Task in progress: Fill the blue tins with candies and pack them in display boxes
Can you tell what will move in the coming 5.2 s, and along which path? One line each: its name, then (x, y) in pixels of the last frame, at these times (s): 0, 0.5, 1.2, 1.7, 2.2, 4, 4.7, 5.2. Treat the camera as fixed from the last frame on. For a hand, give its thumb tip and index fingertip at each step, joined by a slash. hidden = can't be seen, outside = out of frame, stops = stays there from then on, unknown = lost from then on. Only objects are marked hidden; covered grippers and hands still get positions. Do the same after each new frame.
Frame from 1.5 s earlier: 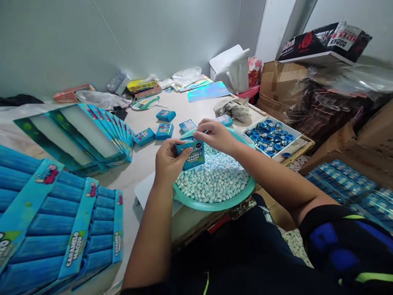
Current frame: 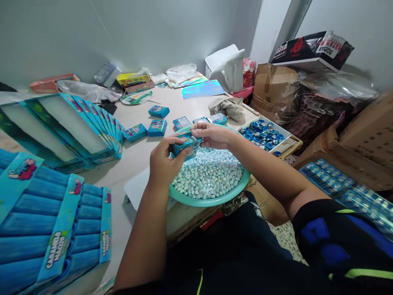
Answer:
blue candy tin: (186, 146) (126, 169) (142, 180) (142, 180) (138, 163) (135, 166) (141, 178) (141, 178)
left hand: (192, 149)/(184, 143) (130, 164)/(107, 173) (95, 178)/(96, 180) (85, 177)/(94, 181) (151, 169)/(139, 160) (149, 173)/(127, 161) (91, 181)/(83, 179) (84, 181)/(63, 182)
right hand: (187, 134)/(193, 132) (193, 165)/(195, 156) (199, 155)/(203, 152) (199, 149)/(202, 147) (199, 156)/(197, 151) (194, 154)/(195, 150) (199, 163)/(197, 158) (202, 156)/(199, 157)

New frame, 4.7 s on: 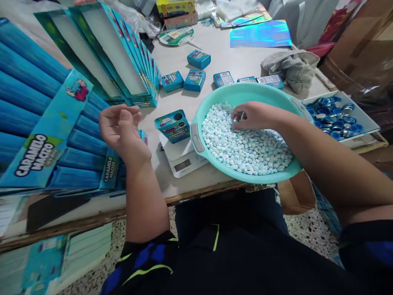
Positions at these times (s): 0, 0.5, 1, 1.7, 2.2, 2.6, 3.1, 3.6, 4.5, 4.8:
blue candy tin: (173, 126) (173, 126) (173, 122) (173, 116) (185, 116) (169, 129) (174, 127) (168, 131) stops
left hand: (128, 114)/(121, 111) (122, 113)/(103, 108) unknown
right hand: (233, 129)/(232, 122) (238, 121)/(234, 122) (235, 123)/(233, 121) (234, 123)/(233, 122) (235, 122)/(235, 122) (235, 123)/(236, 123) (236, 124)/(236, 124) (235, 125)/(235, 123) (242, 129)/(241, 128) (241, 116)/(238, 118)

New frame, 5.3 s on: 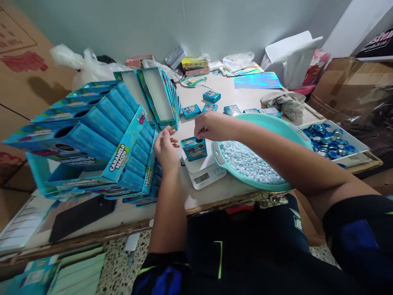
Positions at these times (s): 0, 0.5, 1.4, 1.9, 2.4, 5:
blue candy tin: (194, 148) (194, 148) (194, 148) (194, 148) (196, 145) (32, 161)
left hand: (165, 126)/(170, 127) (164, 128)/(170, 127) (167, 125)/(170, 127) (165, 126)/(171, 128) (191, 133)/(190, 129) (64, 154)/(36, 169)
right hand: (200, 136)/(198, 140) (209, 129)/(199, 125) (210, 131)/(199, 127) (225, 131)/(228, 131) (231, 133)/(226, 131) (306, 144)/(306, 148)

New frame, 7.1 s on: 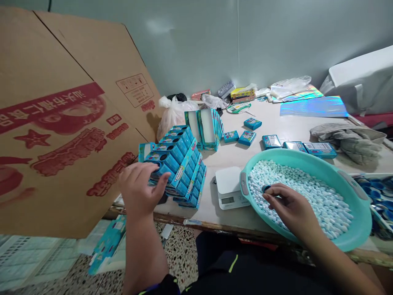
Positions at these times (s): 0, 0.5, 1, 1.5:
round blue tin cap: (266, 189) (264, 189) (259, 199) (253, 210)
left hand: (164, 170)/(160, 167) (171, 166)/(165, 171) (260, 230)/(266, 219) (255, 220)/(252, 214)
right hand: (263, 193)/(263, 200) (262, 197)/(265, 201) (262, 225)/(262, 223) (265, 218)/(261, 216)

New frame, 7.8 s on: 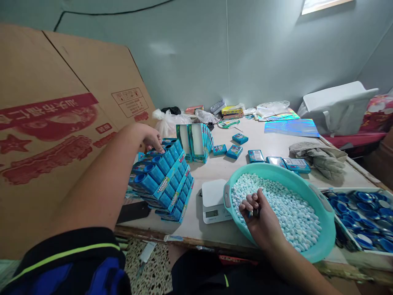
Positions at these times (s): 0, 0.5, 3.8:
round blue tin cap: (256, 211) (254, 211) (241, 206)
left hand: (164, 154)/(159, 146) (165, 152)/(160, 146) (228, 193)/(228, 190)
right hand: (256, 183)/(257, 201) (254, 185)/(255, 200) (249, 194)/(234, 200)

